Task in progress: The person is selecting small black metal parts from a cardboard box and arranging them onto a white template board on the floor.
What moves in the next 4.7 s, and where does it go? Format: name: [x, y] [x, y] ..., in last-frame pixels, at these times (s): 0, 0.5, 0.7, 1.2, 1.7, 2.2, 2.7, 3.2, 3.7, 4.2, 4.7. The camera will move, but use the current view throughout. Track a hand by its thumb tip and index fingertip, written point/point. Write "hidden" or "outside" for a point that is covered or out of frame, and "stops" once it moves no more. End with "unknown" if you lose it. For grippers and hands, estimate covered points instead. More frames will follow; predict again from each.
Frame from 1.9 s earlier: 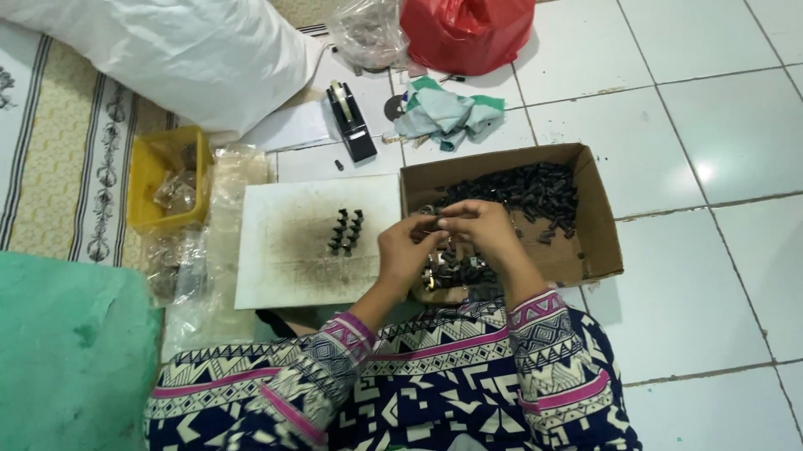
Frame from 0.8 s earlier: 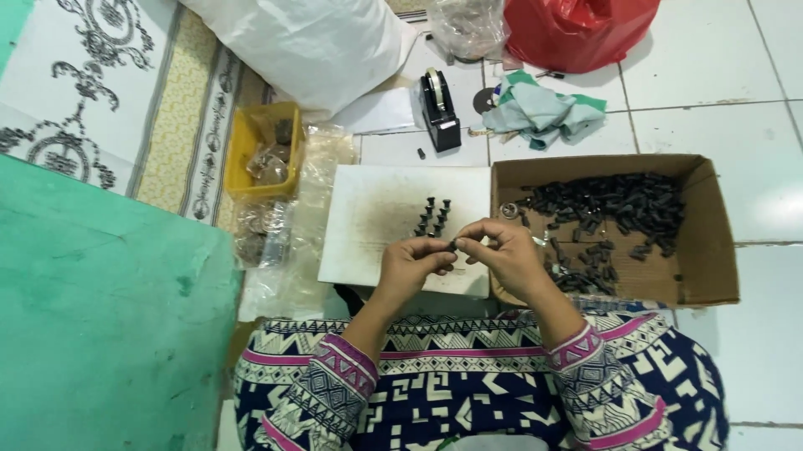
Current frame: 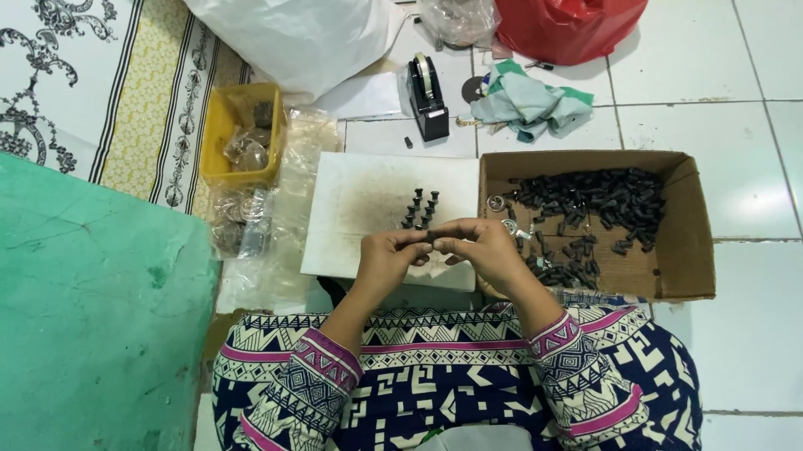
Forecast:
small black metal part: [430, 237] [393, 213] [379, 213] [389, 228] stops
small black metal part: hidden hidden hidden hidden hidden hidden [516, 225] [447, 243] [434, 243] [431, 250] [404, 233]
left hand: [423, 250]/[425, 237] [375, 215]/[374, 199] [368, 212]/[368, 197] [367, 204]/[363, 183] [509, 237]/[519, 221] [550, 240]/[555, 227] [526, 229]/[529, 209] [456, 247]/[457, 241] [430, 250]/[433, 239] [423, 252]/[424, 240] [392, 241]/[396, 230]
right hand: [434, 248]/[434, 233] [396, 216]/[393, 208] [382, 213]/[381, 211] [405, 217]/[406, 210] [596, 223]/[601, 220] [578, 231]/[587, 233] [533, 227]/[529, 221] [465, 244]/[464, 240] [441, 234]/[438, 228] [433, 243]/[433, 236] [405, 229]/[402, 221]

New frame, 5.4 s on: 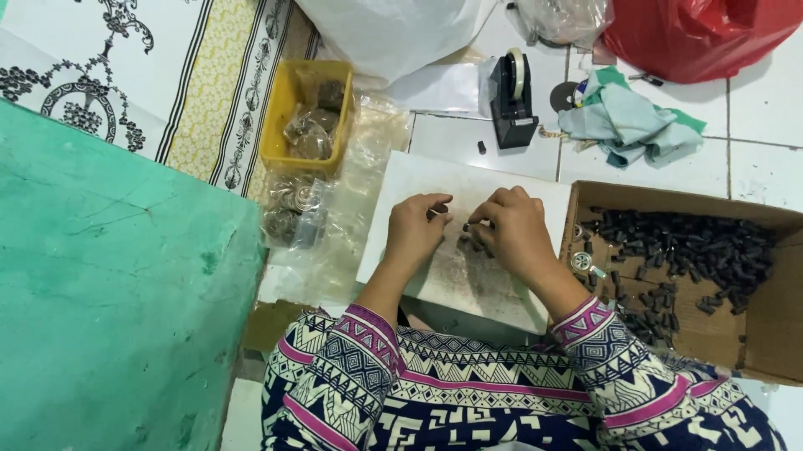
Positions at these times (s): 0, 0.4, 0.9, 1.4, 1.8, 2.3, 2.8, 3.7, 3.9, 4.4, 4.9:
small black metal part: hidden hidden hidden hidden [651, 244] [603, 234] [531, 229] [521, 235] [521, 242] [512, 227] [468, 218]
left hand: [446, 218]/[449, 200] [453, 208]/[455, 187] [627, 256]/[639, 246] [632, 259]/[626, 253] [654, 250]/[656, 237] [596, 248]/[592, 230] [532, 246]/[528, 228] [516, 242]/[523, 221] [516, 248]/[523, 217] [509, 239]/[510, 204] [456, 207]/[456, 177]
right hand: [479, 227]/[476, 222] [486, 223]/[480, 224] [693, 267]/[699, 256] [663, 258]/[660, 262] [665, 246]/[661, 249] [623, 232]/[621, 227] [539, 225]/[538, 224] [529, 237]/[529, 235] [529, 241]/[527, 236] [518, 229]/[518, 223] [479, 214]/[478, 212]

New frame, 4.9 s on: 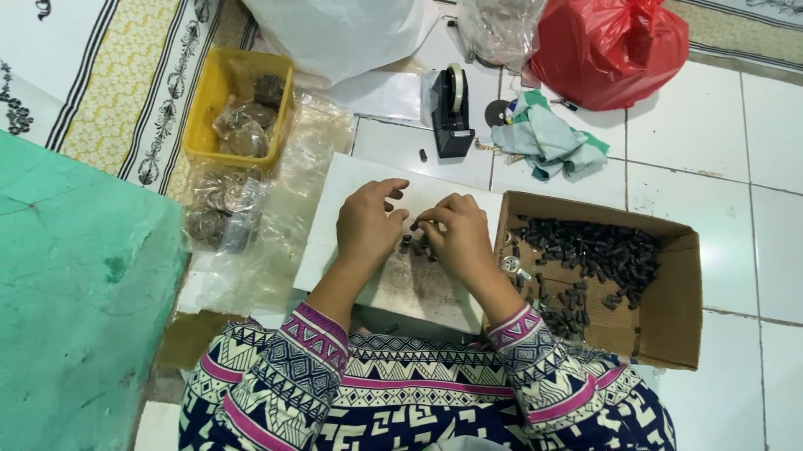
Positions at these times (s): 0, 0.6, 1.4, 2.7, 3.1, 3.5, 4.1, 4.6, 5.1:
small black metal part: hidden hidden hidden hidden [542, 246] [555, 240] [493, 263] [457, 274] [451, 294]
left hand: [403, 216]/[404, 186] [401, 216]/[400, 188] [554, 279]/[554, 272] [541, 257]/[538, 243] [541, 259]/[538, 246] [557, 251]/[558, 239] [491, 278]/[493, 270] [450, 287]/[452, 272] [451, 301]/[454, 293]
right hand: [425, 224]/[423, 222] [426, 223]/[424, 220] [538, 269]/[538, 267] [563, 250]/[565, 254] [552, 251]/[555, 250] [560, 244]/[564, 242] [503, 267]/[500, 265] [468, 278]/[467, 275] [459, 302]/[460, 300]

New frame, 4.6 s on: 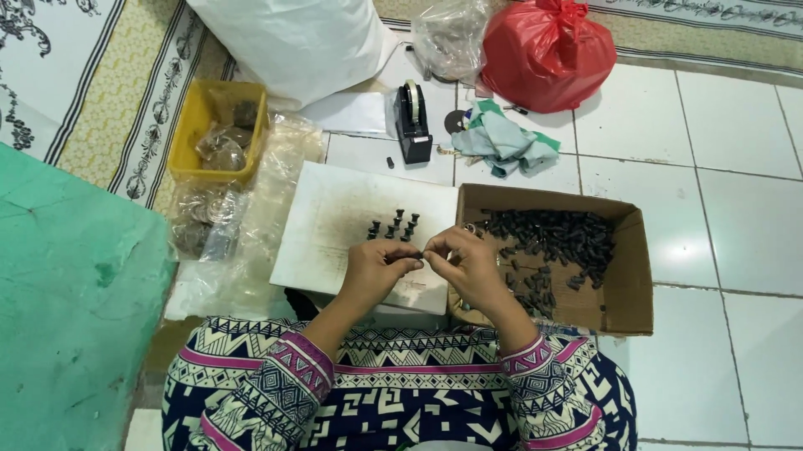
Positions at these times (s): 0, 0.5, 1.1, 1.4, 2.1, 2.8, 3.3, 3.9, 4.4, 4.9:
small black metal part: [422, 254] [417, 275] [399, 224] [384, 213] [389, 216] stops
small black metal part: hidden hidden hidden hidden hidden hidden [528, 238] [518, 240] [461, 265] [449, 278]
left hand: [414, 265]/[415, 252] [417, 280]/[420, 272] [393, 237]/[394, 221] [373, 218]/[372, 202] [415, 225]/[420, 209] [514, 254]/[518, 243] [517, 247]/[514, 242] [502, 251]/[502, 245] [448, 264]/[451, 255] [443, 281]/[445, 272]
right hand: [428, 254]/[427, 251] [420, 275]/[423, 274] [407, 224]/[406, 219] [393, 211]/[392, 207] [477, 221]/[475, 212] [534, 253]/[526, 247] [529, 247]/[526, 242] [520, 239]/[519, 237] [467, 262]/[466, 256] [458, 275]/[456, 264]

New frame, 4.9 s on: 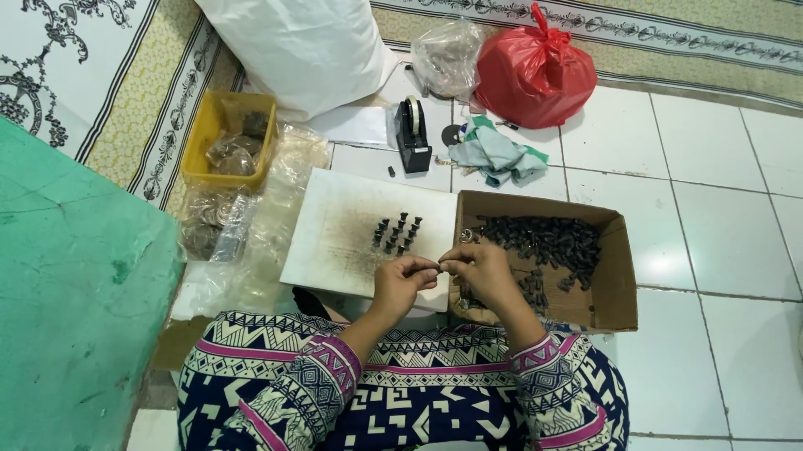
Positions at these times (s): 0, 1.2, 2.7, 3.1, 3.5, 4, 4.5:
small black metal part: [439, 267] [386, 210] [423, 202] stops
left hand: [433, 273]/[434, 266] [386, 220]/[386, 205] [654, 300]/[655, 290] unknown
right hand: [447, 266]/[445, 257] [399, 215]/[398, 207] [501, 276]/[513, 269] [513, 261]/[513, 264] [504, 242]/[503, 239] [523, 256]/[523, 262] [536, 252]/[532, 256]

